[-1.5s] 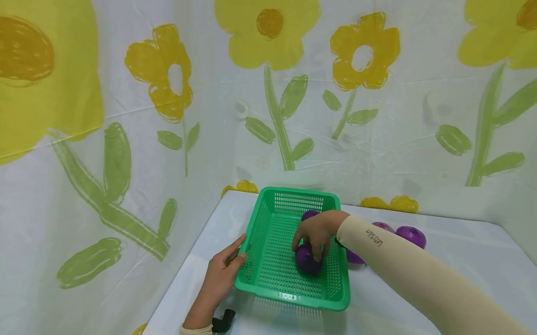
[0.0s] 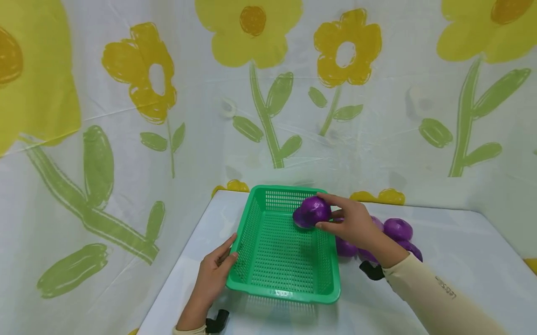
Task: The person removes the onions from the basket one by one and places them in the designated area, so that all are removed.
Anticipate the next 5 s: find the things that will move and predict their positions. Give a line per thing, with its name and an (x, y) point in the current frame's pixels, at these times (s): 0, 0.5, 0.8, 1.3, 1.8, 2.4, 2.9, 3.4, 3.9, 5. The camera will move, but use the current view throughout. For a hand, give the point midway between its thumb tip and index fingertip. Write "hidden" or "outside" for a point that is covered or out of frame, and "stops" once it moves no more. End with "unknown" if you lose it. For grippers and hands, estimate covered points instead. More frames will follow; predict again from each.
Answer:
dark purple onion: (315, 211) (358, 236) (365, 253) (359, 266) (357, 271) (360, 270) (359, 270) (359, 269) (360, 270) (363, 273)
right hand: (315, 211) (362, 237) (368, 256) (362, 268) (360, 272) (362, 270) (363, 270) (363, 270) (366, 270) (334, 221)

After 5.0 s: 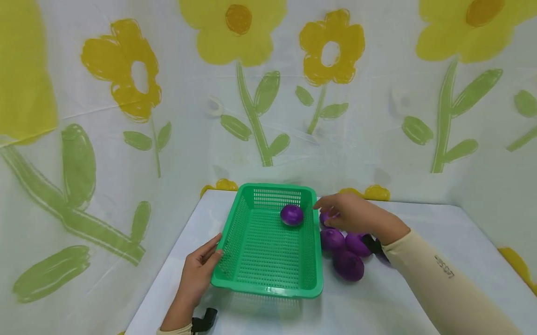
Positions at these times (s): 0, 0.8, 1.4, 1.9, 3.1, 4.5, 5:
purple onion: (292, 215) (292, 215) (292, 215) (291, 221) (278, 224) (335, 276) (357, 274)
right hand: (319, 219) (287, 200) (287, 209) (282, 219) (272, 225) (337, 272) (361, 272)

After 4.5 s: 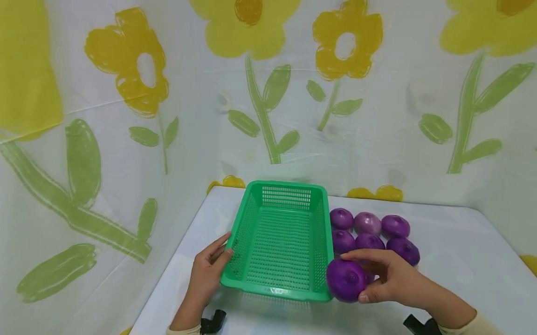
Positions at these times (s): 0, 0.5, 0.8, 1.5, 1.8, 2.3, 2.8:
purple onion: (347, 280) (371, 278) (376, 275) (393, 272) (391, 276) (392, 277) (390, 274)
right hand: (351, 277) (375, 277) (382, 274) (393, 274) (390, 279) (391, 277) (391, 274)

